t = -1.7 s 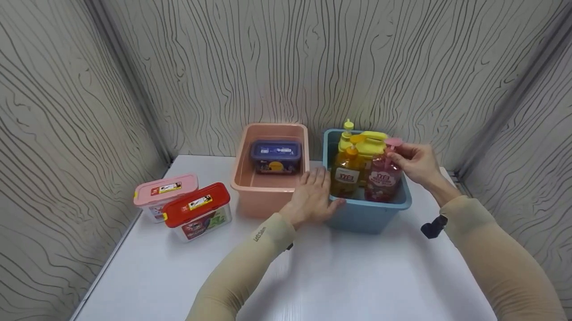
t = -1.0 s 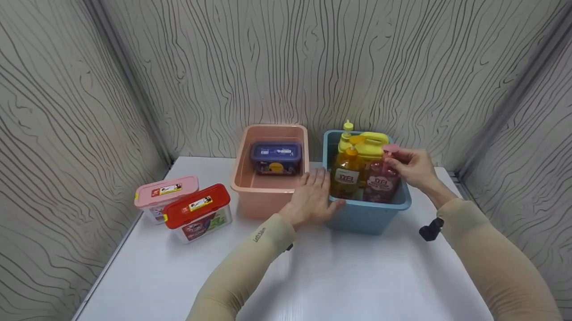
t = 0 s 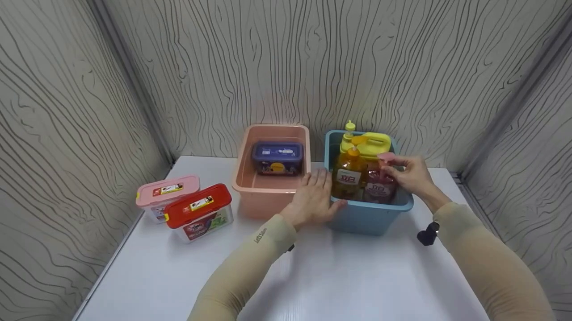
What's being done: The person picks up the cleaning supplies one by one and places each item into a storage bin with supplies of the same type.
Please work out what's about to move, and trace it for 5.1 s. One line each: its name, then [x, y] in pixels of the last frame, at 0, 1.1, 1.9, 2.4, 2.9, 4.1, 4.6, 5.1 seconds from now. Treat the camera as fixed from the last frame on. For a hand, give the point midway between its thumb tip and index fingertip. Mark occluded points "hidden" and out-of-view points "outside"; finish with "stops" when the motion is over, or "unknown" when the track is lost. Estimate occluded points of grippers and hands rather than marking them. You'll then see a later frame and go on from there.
left hand: [344, 194] [345, 195] [343, 196] [334, 197] [321, 199] [301, 197] [284, 195] [267, 192]
right hand: [387, 172] [391, 179] [394, 181] [382, 185] [368, 190] [340, 189] [324, 189] [315, 187]

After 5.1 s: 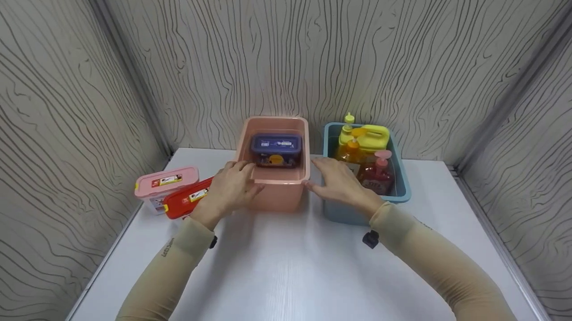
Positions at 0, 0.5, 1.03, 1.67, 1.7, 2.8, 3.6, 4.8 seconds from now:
red-lidded detergent box: [189, 202] [189, 202] [189, 202] [205, 201] [205, 201] [208, 201] [209, 205] [210, 207]
left hand: [266, 183] [246, 185] [226, 193] [210, 207] [210, 207] [210, 209] [211, 213] [212, 215]

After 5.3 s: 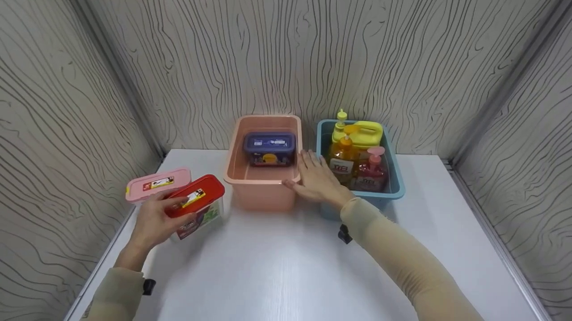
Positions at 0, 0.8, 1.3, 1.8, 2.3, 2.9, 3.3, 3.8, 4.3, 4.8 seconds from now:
red-lidded detergent box: [195, 206] [181, 187] [185, 177] [192, 163] [196, 152] [214, 143] [230, 142] [244, 145] [256, 144] [266, 149]
left hand: [199, 213] [182, 194] [189, 183] [196, 169] [200, 155] [216, 146] [233, 144] [248, 145] [261, 144] [271, 150]

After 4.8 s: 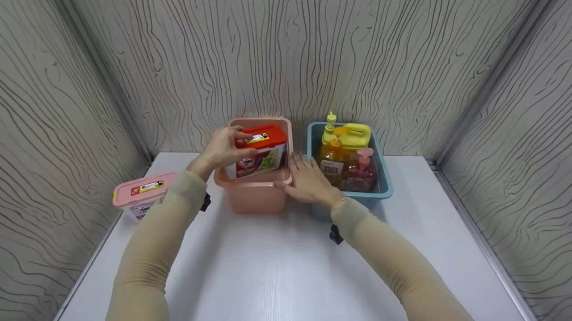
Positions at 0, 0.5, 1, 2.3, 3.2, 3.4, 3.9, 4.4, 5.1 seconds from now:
red-lidded detergent box: [257, 152] [255, 158] [255, 157] [259, 163] stops
left hand: [263, 152] [259, 158] [260, 159] [265, 164] [266, 171] [266, 172] [265, 174] [263, 171] [265, 162]

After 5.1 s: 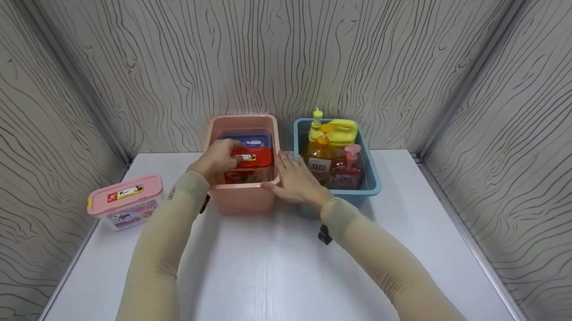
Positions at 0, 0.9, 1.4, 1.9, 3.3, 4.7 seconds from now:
pink-lidded detergent box: [127, 202] [127, 202] [127, 202] [127, 202] [136, 203] [145, 209]
left hand: [251, 162] [238, 161] [215, 163] [199, 170] [151, 203] [148, 208]

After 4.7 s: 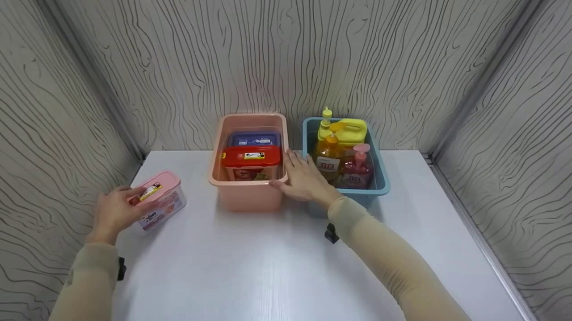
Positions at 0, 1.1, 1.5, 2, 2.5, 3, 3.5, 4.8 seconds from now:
pink-lidded detergent box: [156, 202] [161, 204] [161, 204] [162, 199] [165, 188] [167, 180] [173, 172] [200, 153]
left hand: [159, 203] [166, 205] [166, 205] [167, 200] [170, 189] [172, 179] [180, 170] [208, 150]

